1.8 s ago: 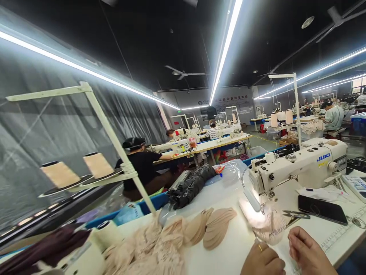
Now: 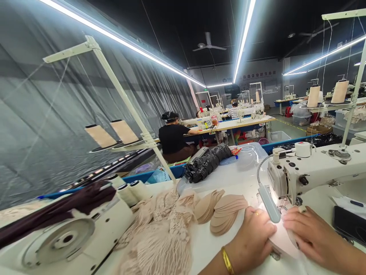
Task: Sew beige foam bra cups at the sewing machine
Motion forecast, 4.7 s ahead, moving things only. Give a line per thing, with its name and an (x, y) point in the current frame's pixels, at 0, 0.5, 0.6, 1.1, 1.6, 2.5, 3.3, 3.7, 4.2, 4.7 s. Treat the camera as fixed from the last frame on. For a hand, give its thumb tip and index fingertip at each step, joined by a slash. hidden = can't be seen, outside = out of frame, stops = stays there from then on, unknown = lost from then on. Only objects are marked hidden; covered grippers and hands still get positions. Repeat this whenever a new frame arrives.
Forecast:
beige foam bra cup with lace fabric: (283, 235) (289, 237) (290, 235) (289, 234) (287, 231) (287, 229) stops
left hand: (269, 241)/(271, 240) (274, 248)/(280, 249) (276, 245)/(279, 243) (272, 236)/(272, 242) (269, 232)/(272, 238) (268, 235)/(272, 237) (270, 236)/(272, 240) (276, 241)/(275, 245) (281, 239)/(276, 241) (282, 240)/(277, 242)
right hand: (296, 235)/(281, 225) (300, 225)/(293, 233) (301, 223)/(289, 228) (299, 222)/(283, 221) (303, 222)/(282, 213) (301, 215)/(291, 211) (299, 215)/(289, 209) (300, 220)/(289, 215) (301, 237)/(295, 246) (299, 231)/(290, 238)

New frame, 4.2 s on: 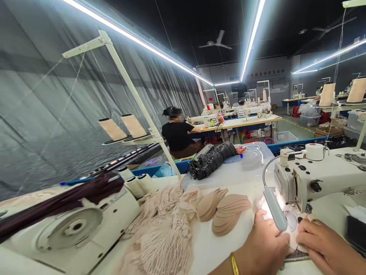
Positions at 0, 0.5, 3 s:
beige foam bra cup with lace fabric: (293, 231) (293, 233) outside
left hand: (285, 245)/(280, 247) (287, 247)/(281, 248) (229, 228)/(232, 217)
right hand: (308, 245)/(300, 255) (305, 239)/(295, 245) (274, 251)/(280, 268)

